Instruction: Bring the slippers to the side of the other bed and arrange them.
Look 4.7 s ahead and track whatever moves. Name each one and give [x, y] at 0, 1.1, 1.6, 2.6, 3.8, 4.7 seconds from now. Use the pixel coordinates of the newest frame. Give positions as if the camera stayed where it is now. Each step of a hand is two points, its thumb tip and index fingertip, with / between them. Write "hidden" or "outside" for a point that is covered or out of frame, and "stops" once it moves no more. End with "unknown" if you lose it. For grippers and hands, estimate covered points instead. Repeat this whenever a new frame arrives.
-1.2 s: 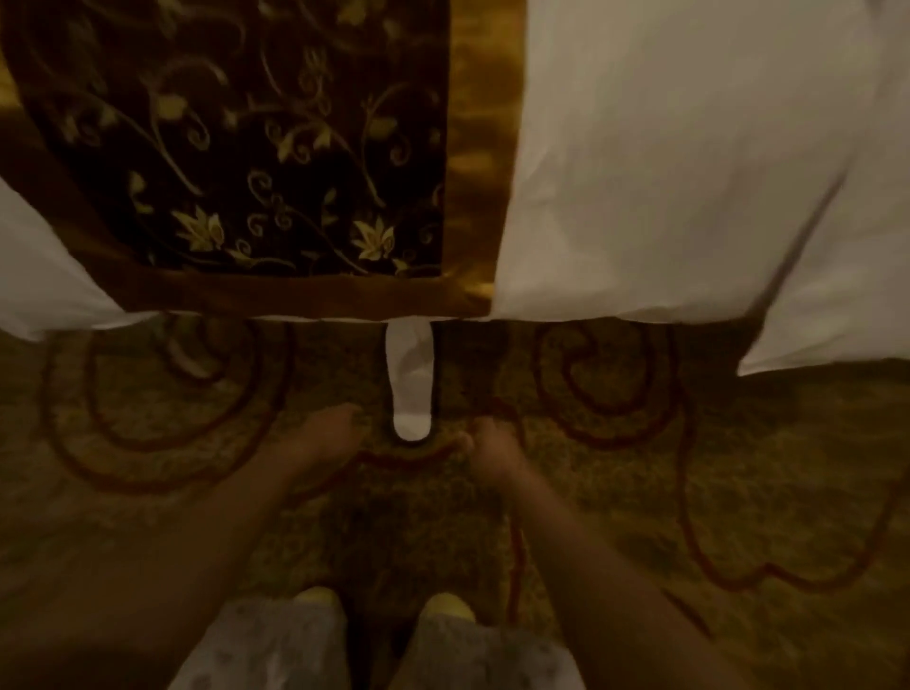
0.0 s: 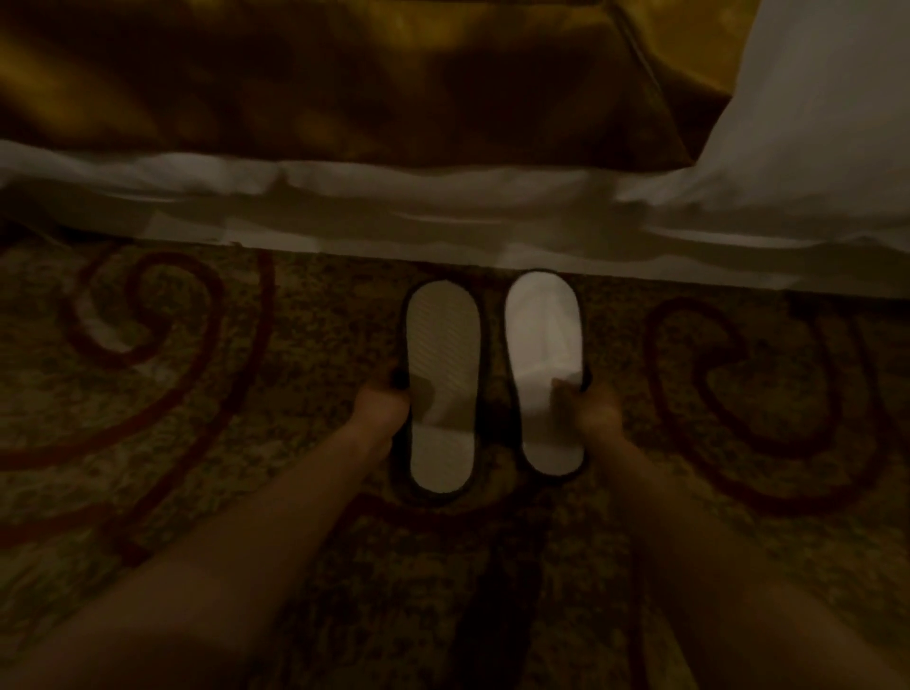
white slipper with dark trim: [442, 387] [365, 432] [402, 379] stops
white slipper with dark trim: [546, 373] [541, 363] [541, 363] [541, 372] [553, 394] [554, 390]
left hand: [416, 379]/[414, 370] [359, 424]/[360, 402] [340, 359]/[305, 304] [413, 373]/[402, 330] [466, 396]/[460, 371] [438, 413]/[384, 348]
right hand: [554, 376]/[581, 377] [386, 377]/[377, 304] [415, 355]/[432, 348] [505, 401]/[569, 349] [564, 387]/[600, 363] [512, 402]/[577, 357]

